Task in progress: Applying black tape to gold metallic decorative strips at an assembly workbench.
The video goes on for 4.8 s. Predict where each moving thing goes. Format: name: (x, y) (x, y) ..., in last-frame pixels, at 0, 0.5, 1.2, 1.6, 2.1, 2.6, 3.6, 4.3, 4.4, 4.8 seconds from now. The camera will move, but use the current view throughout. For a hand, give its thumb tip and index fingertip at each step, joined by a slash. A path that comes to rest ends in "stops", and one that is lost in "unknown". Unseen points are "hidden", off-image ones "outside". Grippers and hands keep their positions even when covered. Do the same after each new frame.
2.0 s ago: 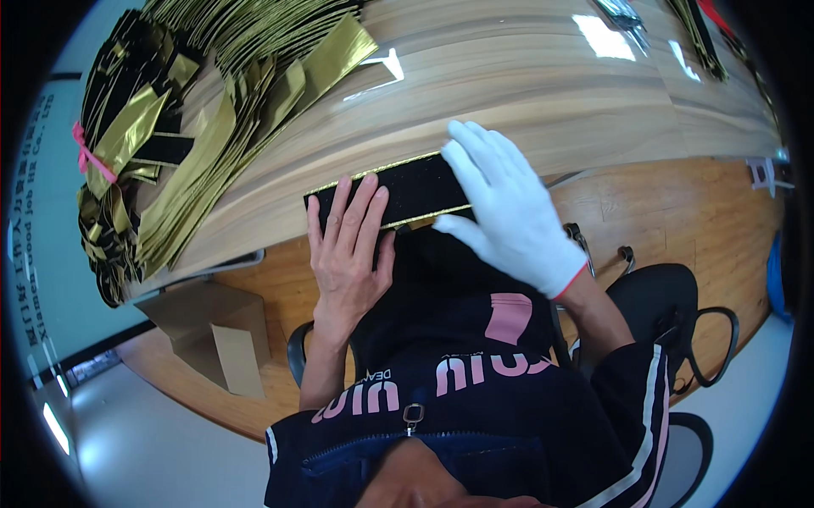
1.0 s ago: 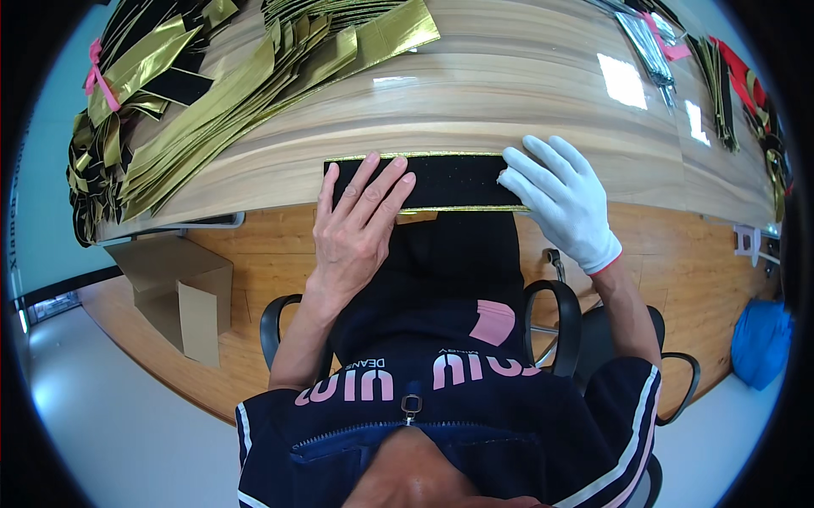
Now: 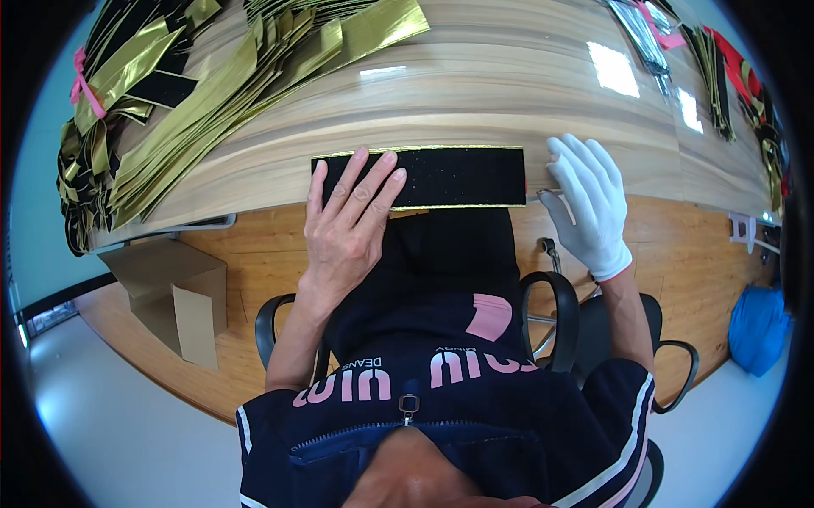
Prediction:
black and gold ribbon strip: (418, 178) (407, 179) (437, 119) hidden hidden hidden hidden hidden hidden hidden
black and gold ribbon strip: hidden hidden hidden hidden hidden (182, 130) (183, 148) (418, 155) (418, 155) (381, 166)
left hand: (379, 204)/(404, 171) (380, 206)/(400, 173) (371, 266)/(385, 260) (377, 242)/(387, 235) (368, 220)/(371, 211) (366, 216)/(370, 207) (283, 208)/(279, 189) (455, 200)/(434, 146) (457, 199)/(438, 146) (324, 220)/(322, 209)
right hand: (547, 194)/(543, 163) (531, 190)/(513, 164) (578, 67)/(563, 34) unknown

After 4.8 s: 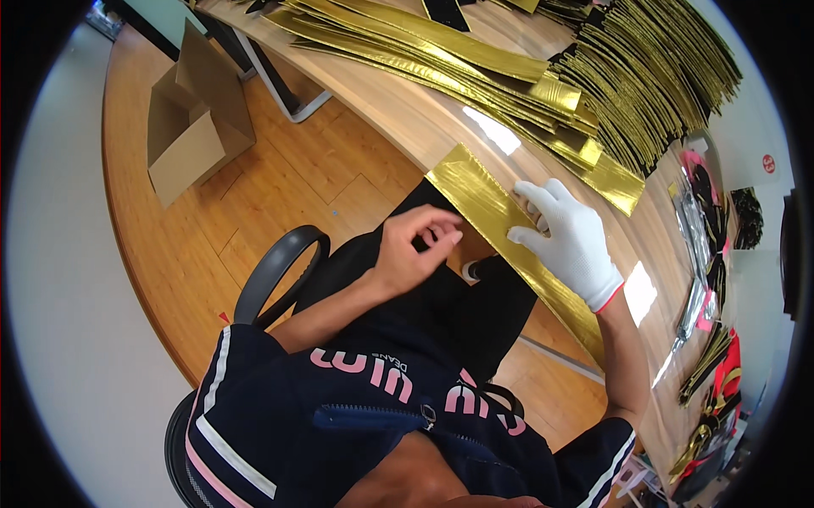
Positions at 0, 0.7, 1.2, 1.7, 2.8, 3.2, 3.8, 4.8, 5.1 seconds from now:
black and gold ribbon strip: (534, 251) (543, 266) (551, 279) (559, 294) (530, 294) stops
left hand: (456, 235)/(463, 227) (487, 224)/(470, 226) (484, 225)/(475, 223) (478, 232)/(490, 226) (449, 215)/(469, 212) (455, 211)/(471, 210) (458, 212)/(471, 214) stops
right hand: (519, 236)/(522, 190) (522, 204)/(525, 200) (524, 202)/(530, 194) (530, 212)/(529, 208) (491, 194)/(482, 191) (491, 191)/(482, 187) (494, 192)/(485, 187) stops

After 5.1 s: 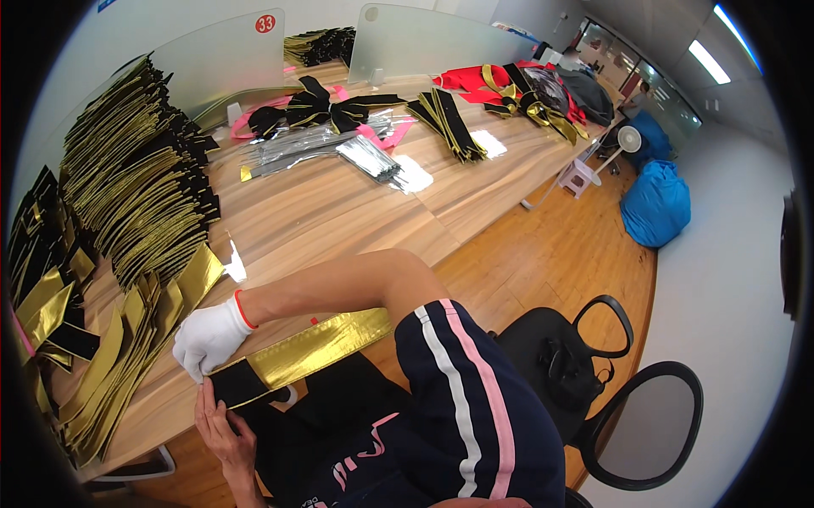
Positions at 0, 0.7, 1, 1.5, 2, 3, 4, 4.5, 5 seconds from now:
black and gold ribbon strip: (301, 353) (311, 348) (318, 351) (302, 355) (303, 352) (310, 344) (304, 338) (307, 338) (315, 335)
left hand: (220, 414)/(220, 405) (222, 413)/(223, 406) (225, 417)/(222, 405) (230, 408)/(228, 405) (235, 409)/(229, 376) (264, 398)/(241, 364) (281, 383)/(257, 348) (282, 383)/(258, 349) (276, 393)/(261, 348)
right hand: (207, 375)/(203, 381) (217, 361)/(211, 357) (248, 334)/(243, 328) (358, 317)/(345, 313) (318, 396)/(311, 397) (310, 352)/(309, 365) (317, 337)/(319, 350) (319, 333)/(320, 338) (376, 294)/(375, 303)

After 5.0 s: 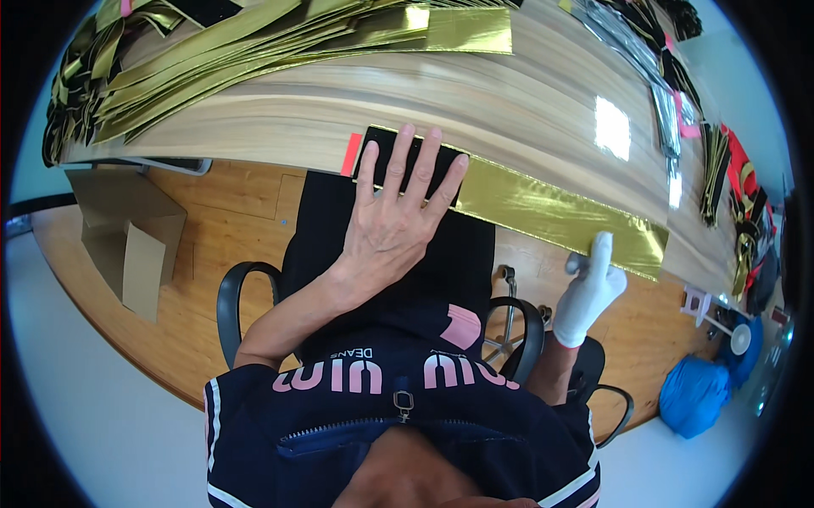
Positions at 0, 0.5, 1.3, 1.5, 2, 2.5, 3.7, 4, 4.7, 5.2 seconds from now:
black and gold ribbon strip: (519, 201) (521, 196) (517, 193) (529, 192) (443, 180) (441, 169) (454, 178) (451, 175) (458, 175) (458, 176)
left hand: (417, 205)/(461, 157) (429, 205)/(461, 159) (435, 199)/(461, 154) unknown
right hand: (598, 233)/(581, 232) (609, 224)/(618, 210) (601, 238)/(616, 218) (617, 246)/(633, 232) (498, 211)/(514, 155) (461, 212)/(467, 165) (414, 224)/(451, 164) (425, 218)/(458, 166) (470, 209)/(475, 168) (476, 220)/(481, 183)

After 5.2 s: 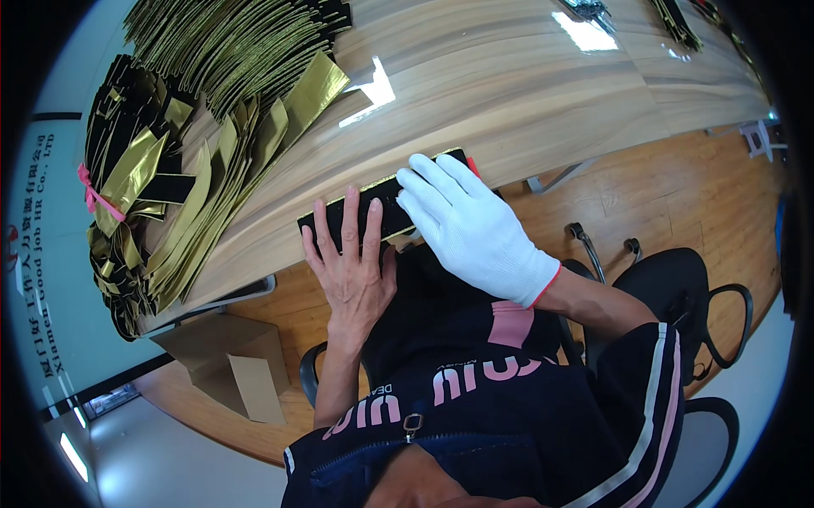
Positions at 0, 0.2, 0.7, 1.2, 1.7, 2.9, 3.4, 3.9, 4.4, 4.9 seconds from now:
right hand: (431, 227)/(411, 196) (432, 230)/(411, 196) (424, 227)/(408, 181) (421, 233)/(409, 179) (431, 225)/(421, 170) (494, 204)/(461, 179) (471, 211)/(446, 198) (466, 209)/(450, 196) (467, 206)/(450, 193) (472, 206)/(453, 195)

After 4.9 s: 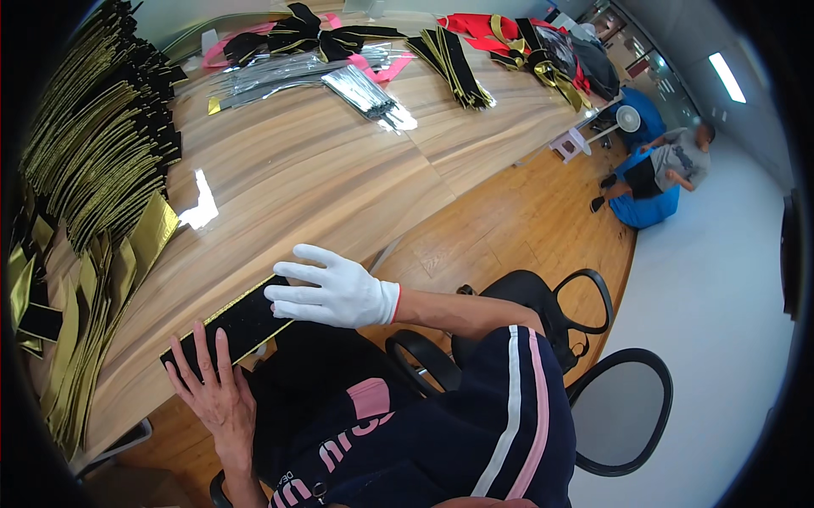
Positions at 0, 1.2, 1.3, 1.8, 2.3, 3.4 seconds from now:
black and gold ribbon strip: (232, 330) (232, 330) (232, 330) (232, 330) (232, 330) (214, 177)
left hand: (225, 371)/(214, 330) (229, 371)/(215, 328) (229, 371)/(215, 328) (232, 370)/(217, 326) (236, 365)/(213, 326) (283, 380)/(278, 370)
right hand: (297, 314)/(279, 309) (301, 308)/(280, 303) (301, 308)/(279, 302) (299, 309)/(278, 301) (299, 313)/(277, 301) (313, 188)/(312, 179)

